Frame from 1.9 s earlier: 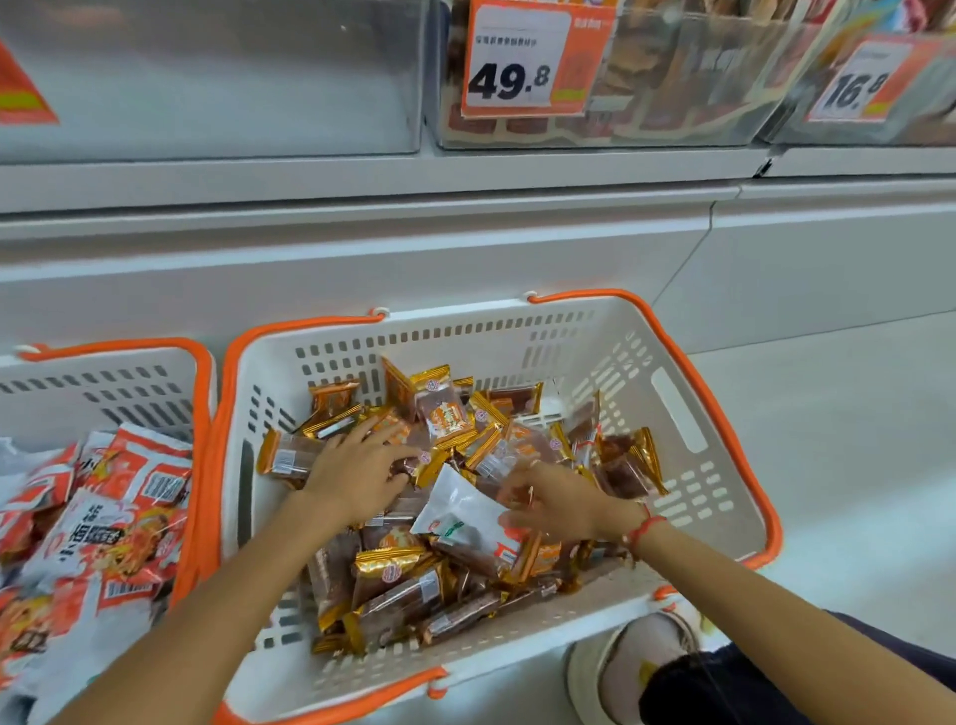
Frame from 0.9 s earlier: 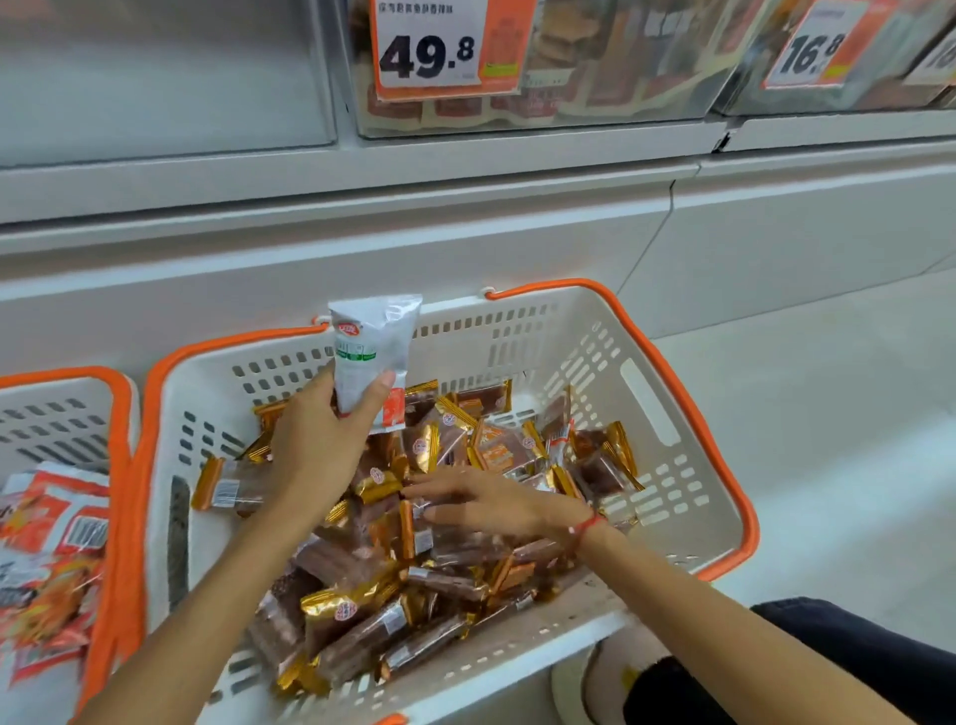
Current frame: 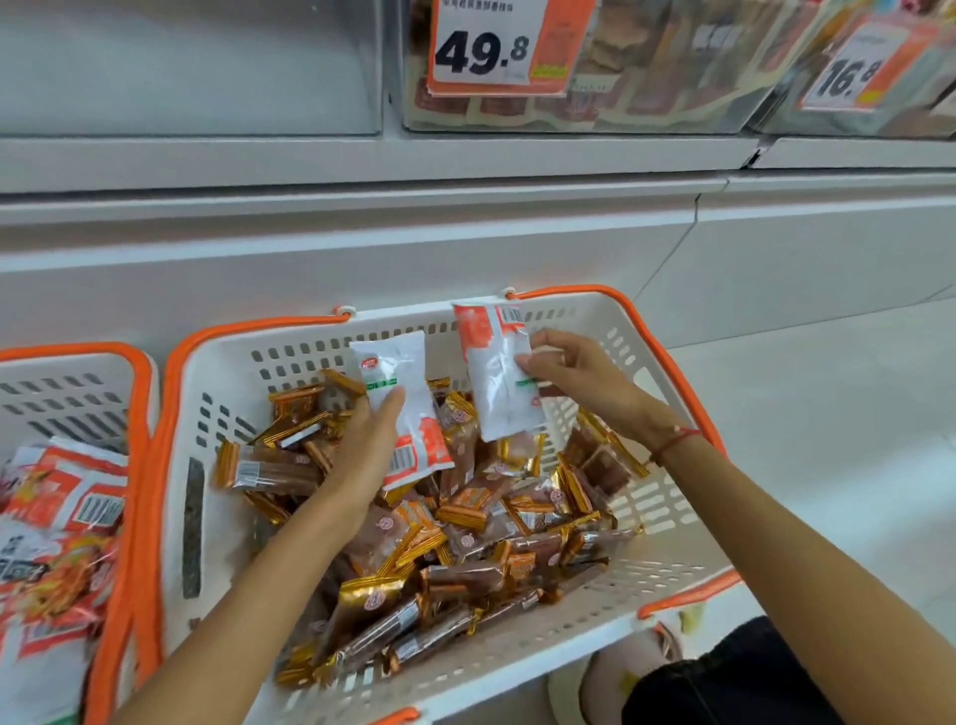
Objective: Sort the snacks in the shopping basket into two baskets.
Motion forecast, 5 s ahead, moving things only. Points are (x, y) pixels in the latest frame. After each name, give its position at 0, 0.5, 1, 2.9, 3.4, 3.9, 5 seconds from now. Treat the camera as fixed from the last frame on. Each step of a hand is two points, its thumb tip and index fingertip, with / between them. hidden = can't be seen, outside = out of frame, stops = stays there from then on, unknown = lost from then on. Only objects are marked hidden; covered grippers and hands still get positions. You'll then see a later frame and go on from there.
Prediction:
white and orange snack packet: (402, 408) (303, 418) (311, 435) hidden hidden hidden hidden
white and orange snack packet: (497, 368) (350, 422) (363, 447) hidden hidden hidden hidden
white and orange snack packet: hidden hidden (533, 490) hidden (65, 480) stops
pile of brown and gold snack packets: (441, 523) (443, 522) (441, 529) (433, 512) (428, 514) (422, 516) (415, 502)
left hand: (403, 382)/(402, 371) (361, 429)/(347, 405) (369, 453)/(355, 431) (466, 448)/(464, 392) unknown
right hand: (520, 360)/(515, 363) (511, 444)/(499, 453) (535, 498)/(532, 492) (540, 419)/(536, 367) unknown

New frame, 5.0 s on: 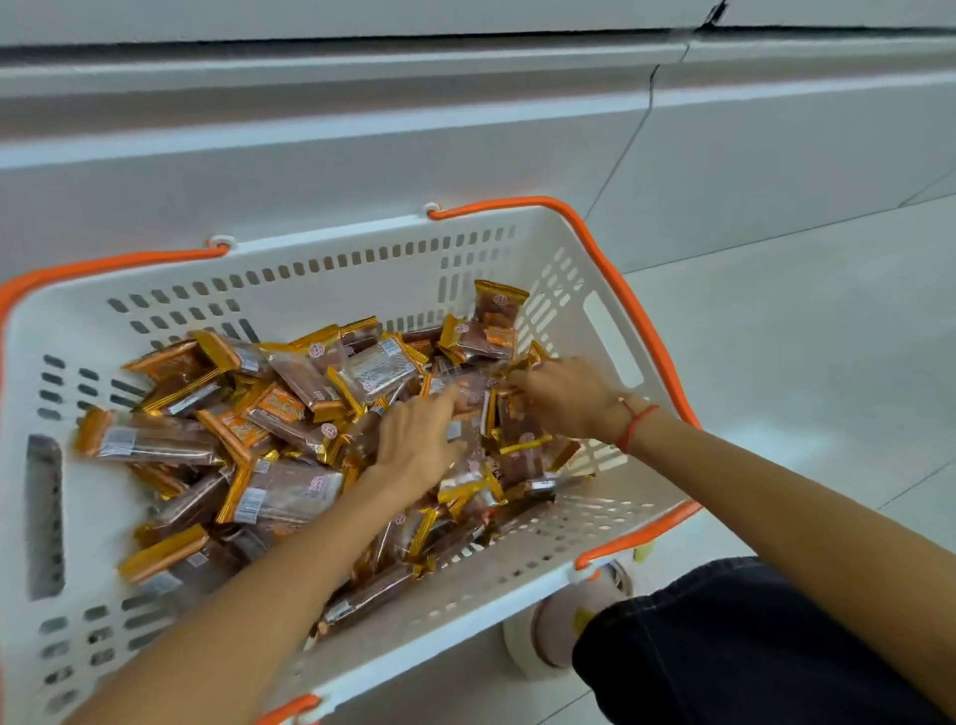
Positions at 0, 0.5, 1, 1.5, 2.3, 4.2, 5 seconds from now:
white and orange snack packet: hidden hidden (531, 470) (232, 387) outside stops
pile of brown and gold snack packets: (351, 456) (351, 460) (365, 461) (323, 524) (374, 463) (359, 474) (372, 470)
left hand: (468, 440)/(459, 403) (443, 484)/(440, 432) (421, 439)/(413, 427) (161, 391)/(96, 322) (374, 424)/(369, 364) (260, 447)/(257, 428) (274, 432)/(277, 372)
right hand: (518, 402)/(508, 376) (491, 492)/(486, 455) (503, 445)/(525, 450) (223, 375)/(244, 400) (424, 355)/(416, 326) unknown

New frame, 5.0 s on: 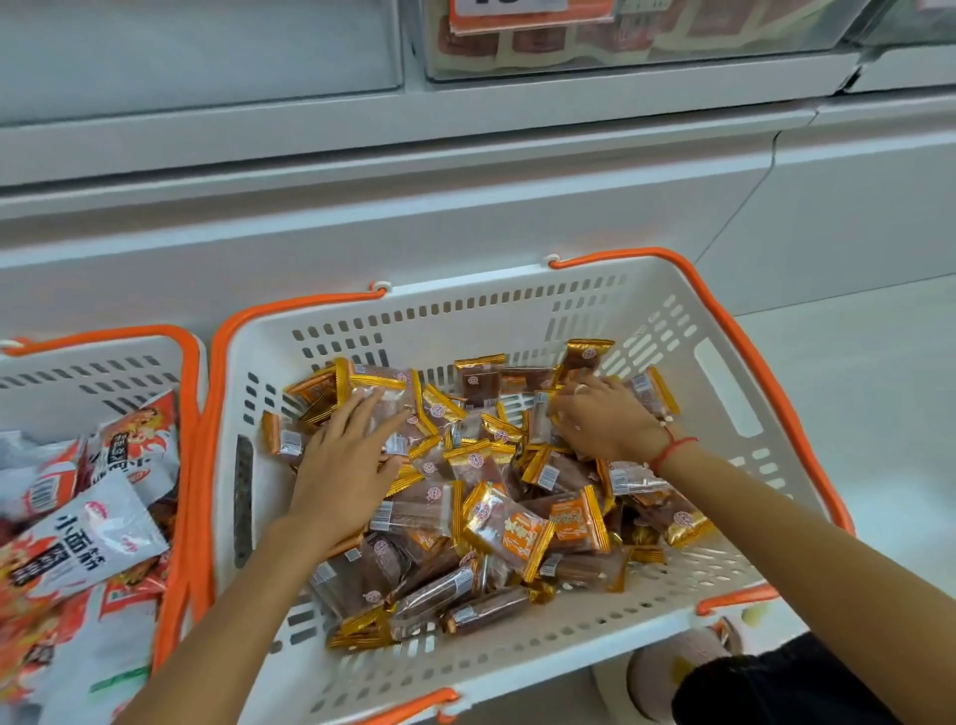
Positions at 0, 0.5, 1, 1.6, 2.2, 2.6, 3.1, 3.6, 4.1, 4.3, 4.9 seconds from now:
pile of brown and gold snack packets: (478, 493) (500, 479) (492, 467) (508, 464) (513, 472) (498, 481) (501, 479) (486, 479) (491, 479) (488, 476) (500, 464)
left hand: (405, 450)/(410, 397) (237, 485)/(186, 413) (244, 480)/(192, 412) (232, 506)/(240, 433) (229, 494)/(238, 439) (411, 413)/(414, 379) (464, 402)/(444, 381) (374, 542)/(409, 505) (402, 467)/(399, 421) (391, 445)/(399, 409) (494, 555)/(493, 494)
right hand: (553, 420)/(547, 413) (363, 588)/(323, 504) (529, 425)/(516, 384) (400, 563)/(360, 519) (604, 432)/(617, 421) (510, 453)/(511, 406) (537, 526)/(505, 436) (549, 569)/(491, 471) (539, 455)/(524, 390) (607, 400)/(609, 309) (548, 527)/(556, 509)

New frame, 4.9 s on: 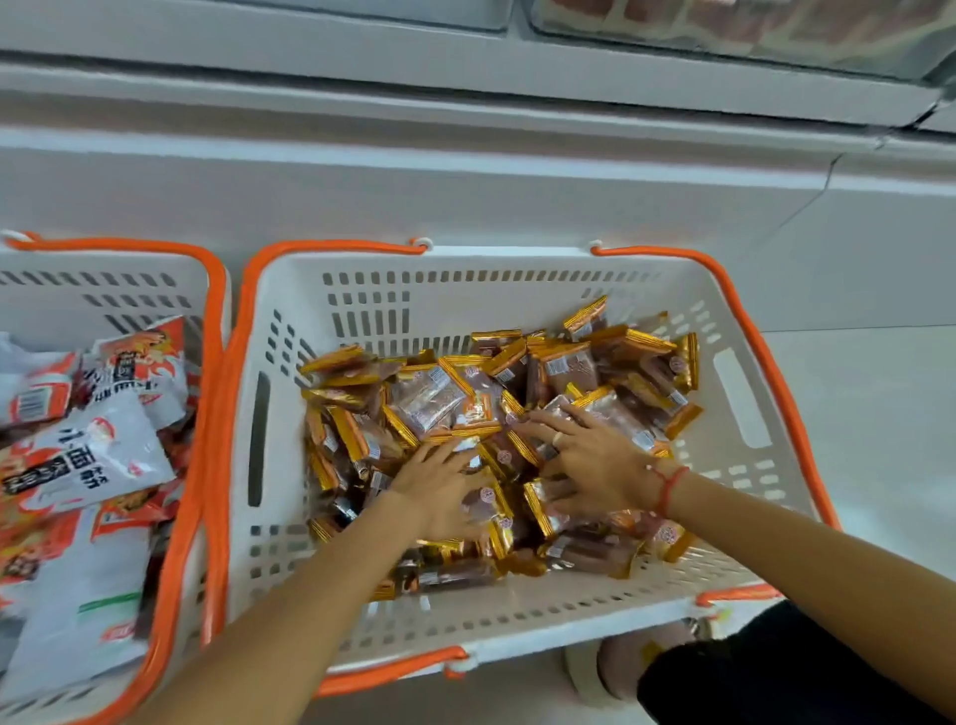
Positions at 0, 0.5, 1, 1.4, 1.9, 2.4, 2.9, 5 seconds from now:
pile of brown and gold snack packets: (500, 441) (503, 450) (494, 445) (508, 458) (506, 451) (496, 456) (472, 453) (478, 472)
left hand: (490, 527)/(494, 468) (484, 523)/(477, 462) (443, 511)/(460, 452) (309, 388)/(315, 307) (261, 367)/(228, 285) (262, 366)/(230, 285) (257, 361)/(218, 277) (253, 347)/(227, 287)
right hand: (546, 508)/(552, 491) (583, 506)/(567, 480) (501, 417)/(507, 400) (449, 452)/(455, 410) (340, 472)/(349, 418) (480, 419)/(471, 396) (361, 441)/(369, 369) (414, 401)/(410, 397)

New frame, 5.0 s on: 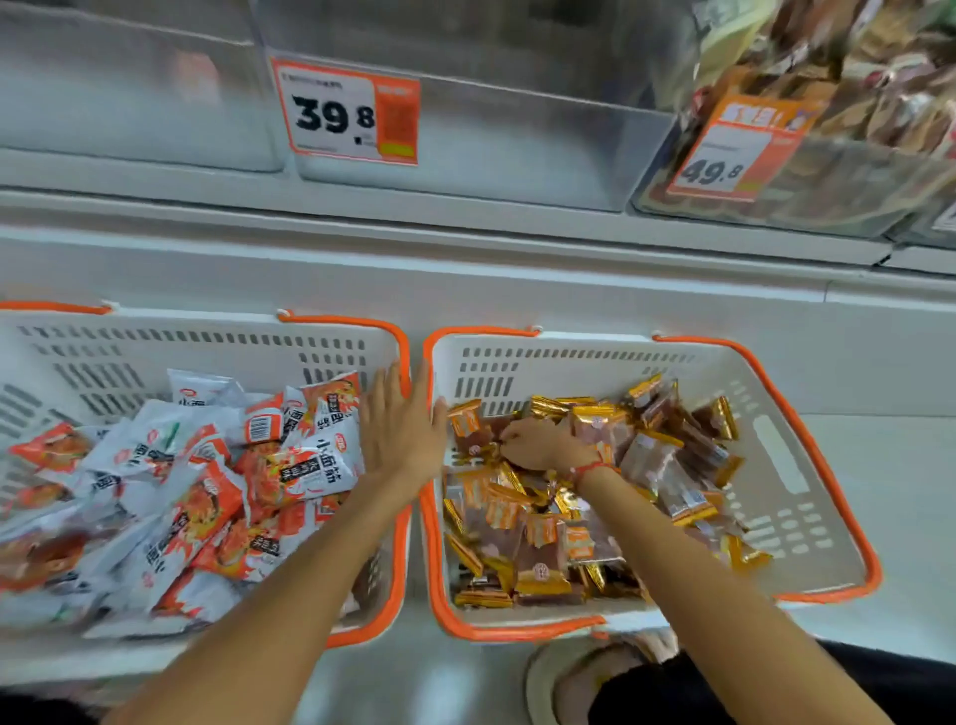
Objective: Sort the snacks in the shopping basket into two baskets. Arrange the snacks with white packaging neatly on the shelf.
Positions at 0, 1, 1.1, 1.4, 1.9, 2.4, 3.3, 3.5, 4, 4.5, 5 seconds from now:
white and orange snack packet: (303, 469) (250, 436) (227, 436) (154, 392) (189, 369) (95, 382) (121, 362) (11, 257) outside outside outside
white and orange snack packet: (326, 405) (326, 405) (326, 405) (326, 405) (326, 405) (326, 405) (214, 357) (150, 269) outside outside outside
pile of brown and gold snack packets: (590, 493) (554, 470) stops
left hand: (438, 394)/(419, 354) (185, 381)/(203, 390) (205, 375)/(231, 403) (130, 357)/(98, 420) (167, 365)/(209, 384) (103, 374)/(147, 372) (115, 332)/(160, 324) outside/(67, 230) outside outside outside
right hand: (525, 445)/(517, 444) (244, 430)/(238, 407) (213, 425)/(215, 397) (207, 378)/(272, 393) (233, 344)/(236, 332) (319, 444)/(318, 448) (142, 307)/(189, 253) outside/(121, 258) outside outside outside

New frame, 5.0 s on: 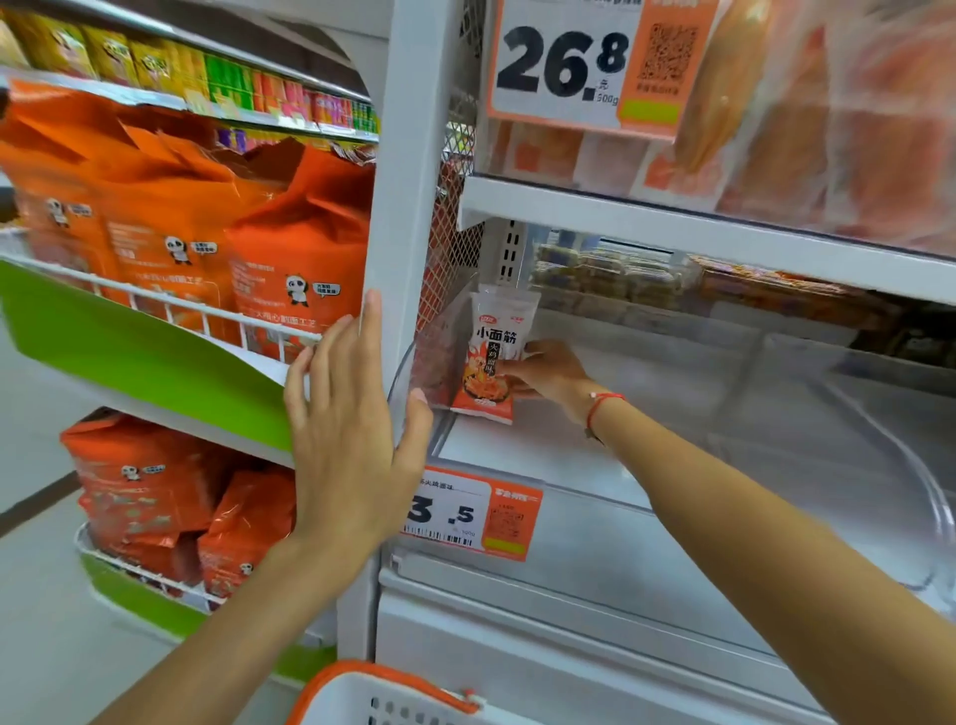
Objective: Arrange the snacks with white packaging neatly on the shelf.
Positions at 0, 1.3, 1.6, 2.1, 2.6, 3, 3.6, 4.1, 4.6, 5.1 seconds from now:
left hand: (414, 385)/(368, 293) (412, 389)/(364, 293) (487, 432)/(495, 363) outside outside outside outside outside outside outside
right hand: (494, 368)/(506, 355) (518, 368)/(535, 360) (623, 498)/(605, 464) outside outside outside outside outside outside outside

